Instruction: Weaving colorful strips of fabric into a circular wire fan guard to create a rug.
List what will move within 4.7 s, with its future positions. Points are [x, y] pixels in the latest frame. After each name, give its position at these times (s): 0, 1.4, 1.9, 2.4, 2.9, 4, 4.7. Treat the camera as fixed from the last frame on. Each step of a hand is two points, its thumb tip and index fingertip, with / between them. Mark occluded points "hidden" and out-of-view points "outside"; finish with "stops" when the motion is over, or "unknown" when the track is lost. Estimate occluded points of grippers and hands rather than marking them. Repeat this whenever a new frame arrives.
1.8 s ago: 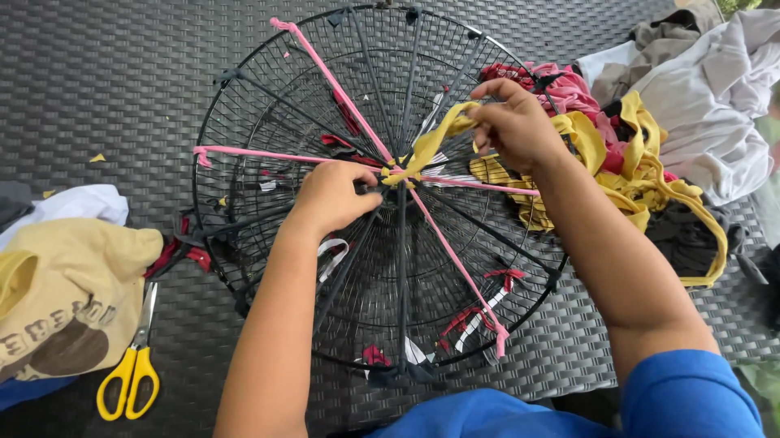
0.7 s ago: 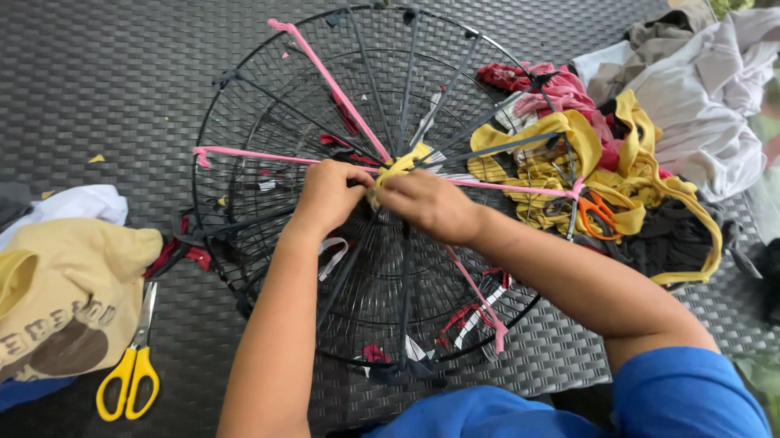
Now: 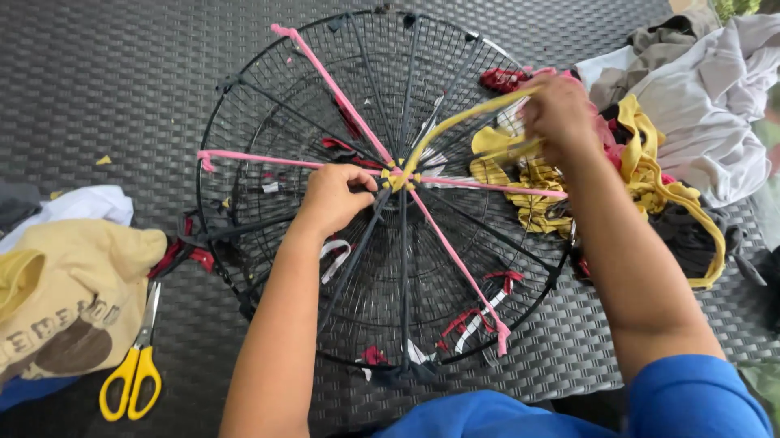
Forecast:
long yellow fabric strip: [469, 113] [481, 166] [419, 188] [425, 185] [441, 157] [405, 179] [432, 184]
left hand: [365, 201]/[371, 191] [386, 192]/[380, 190] [366, 182]/[371, 174] [363, 187]/[365, 181] [387, 201]/[398, 186] [387, 202]/[384, 203] [387, 205]/[387, 204]
right hand: [529, 107]/[518, 104] [402, 208]/[404, 206] [433, 192]/[423, 192] [451, 177]/[445, 180] [467, 140]/[469, 133] [411, 212]/[398, 208] [455, 166]/[453, 159]

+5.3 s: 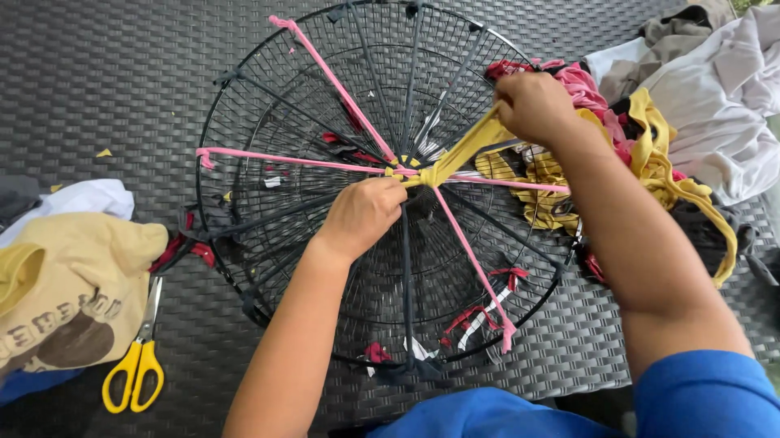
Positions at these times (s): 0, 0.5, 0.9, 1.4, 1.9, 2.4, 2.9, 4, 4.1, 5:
long yellow fabric strip: [466, 148] [451, 124] [441, 177] [467, 153] [449, 151] [452, 155] [452, 154] [456, 154] [464, 157] [486, 153]
left hand: [395, 201]/[397, 201] [390, 209]/[391, 210] [389, 196]/[399, 189] [390, 203]/[394, 185] [401, 189]/[397, 207] [397, 209]/[393, 210] [396, 194]/[397, 201] [397, 200]/[396, 204] [399, 197]/[401, 202] [404, 184]/[403, 192]
right hand: [504, 99]/[505, 107] [464, 93]/[456, 92] [452, 180]/[424, 144] [519, 167]/[487, 124] [430, 196]/[438, 194] [435, 201]/[450, 195] [435, 200]/[446, 193] [436, 200]/[445, 195] [431, 215]/[439, 206] [420, 186]/[424, 176]

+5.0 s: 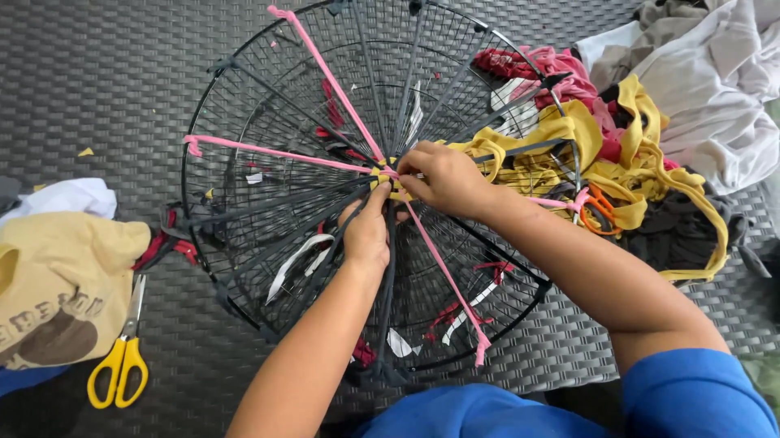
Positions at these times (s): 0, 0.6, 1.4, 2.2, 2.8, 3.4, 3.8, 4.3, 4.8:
round black wire fan guard with fabric spokes: [385, 180] [385, 180] [387, 183] [396, 191] stops
long yellow fabric strip: [466, 148] [473, 146] [463, 155] [415, 213] [431, 188] [422, 197] [420, 205] [418, 205] [410, 205]
left hand: [386, 181]/[386, 189] [383, 190]/[382, 194] [385, 192]/[384, 196] [394, 202]/[387, 202] [400, 194]/[404, 197] [426, 204]/[419, 203] [432, 213]/[424, 216] stops
right hand: [400, 183]/[404, 172] [400, 183]/[405, 173] [396, 206]/[411, 198] [410, 206]/[425, 203] [448, 191]/[452, 190] [436, 196]/[444, 190] [435, 201]/[435, 197] [419, 195]/[421, 192] [422, 210]/[431, 205]

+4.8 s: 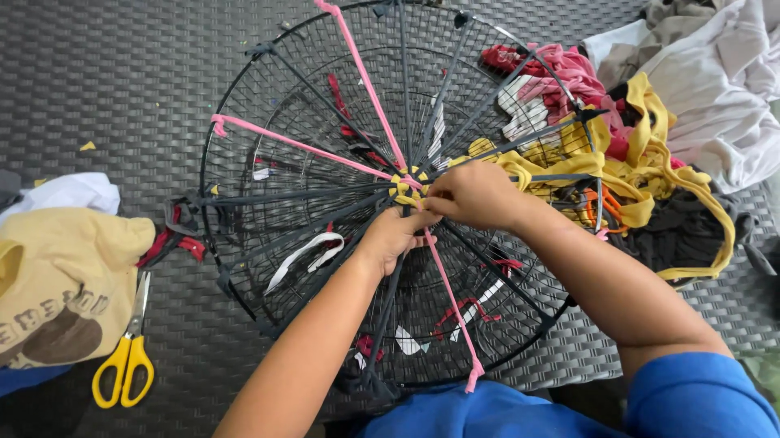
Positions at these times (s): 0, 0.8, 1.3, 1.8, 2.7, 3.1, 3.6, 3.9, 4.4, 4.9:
long yellow fabric strip: [417, 201] [438, 194] [440, 181] [416, 197] [426, 196] [443, 190] [490, 166] [445, 206] [437, 213] [435, 215]
left hand: [439, 212]/[429, 215] [436, 201]/[428, 199] [411, 208]/[412, 201] [411, 203]/[411, 201] [422, 193]/[419, 197] [427, 189]/[419, 188] [419, 198]/[423, 199] [427, 193]/[419, 198] [429, 193]/[420, 194] [432, 198]/[423, 203]
right hand: [430, 206]/[438, 201] [450, 198]/[459, 198] [451, 184]/[442, 171] [416, 205]/[430, 201] [427, 185]/[439, 188] [457, 206]/[454, 182] [550, 134]/[535, 126] [474, 200]/[456, 181] [456, 199]/[450, 192] [456, 202]/[446, 194]

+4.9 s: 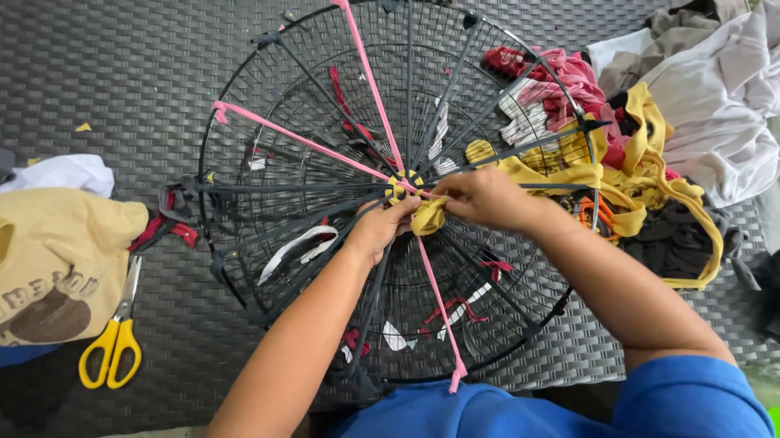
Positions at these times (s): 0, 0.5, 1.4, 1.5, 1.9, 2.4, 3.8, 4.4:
long yellow fabric strip: [428, 215] [448, 134] [445, 134] [450, 156] [428, 131] [425, 141] [449, 159] [444, 128]
left hand: [426, 198]/[417, 203] [411, 203]/[417, 201] [430, 206]/[421, 198] [426, 204]/[422, 202] [428, 203]/[424, 201] [428, 200]/[425, 202] [417, 196]/[433, 211] [417, 179]/[412, 186]
right hand: [449, 204]/[439, 195] [478, 120]/[475, 93] [438, 161]/[453, 161] [445, 186]/[438, 160] [429, 187]/[433, 181] [437, 198]/[428, 183] [466, 161]/[453, 151] [469, 132]/[462, 96]

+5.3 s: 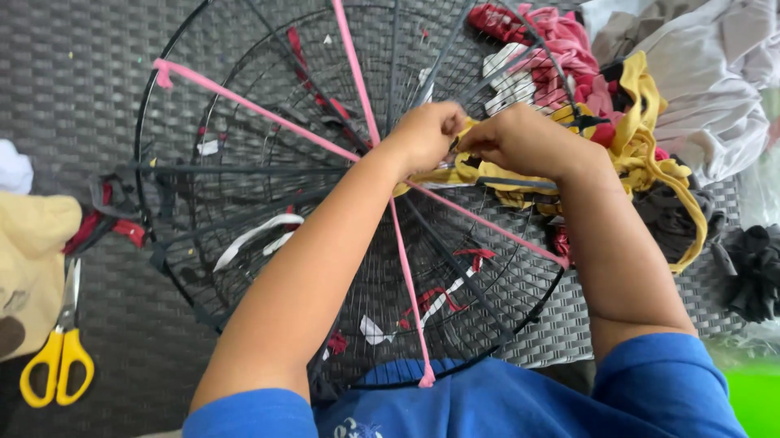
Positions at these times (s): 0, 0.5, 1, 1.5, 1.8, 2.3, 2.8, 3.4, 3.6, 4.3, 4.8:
long yellow fabric strip: [461, 152] [445, 171] [445, 171] [439, 180] [446, 136] [431, 127] [420, 126] [416, 113] [400, 111] [409, 109] [420, 102]
left hand: [448, 139]/[463, 138] [419, 73]/[437, 72] [432, 166]/[443, 159] [428, 145]/[441, 149] [442, 148]/[442, 151] [432, 129]/[436, 114] [409, 126]/[410, 85] [399, 135]/[400, 128] [389, 132]/[400, 133] [392, 149]/[406, 144] [394, 139]/[389, 139]
right hand: [483, 156]/[471, 152] [461, 130]/[466, 117] [475, 158]/[457, 144] [456, 174]/[446, 171] [469, 125]/[455, 111] [433, 142]/[453, 141] [423, 159]/[420, 153] [411, 146]/[422, 140] [395, 141]/[402, 137] [400, 106]/[389, 81] [449, 40]/[441, 46]

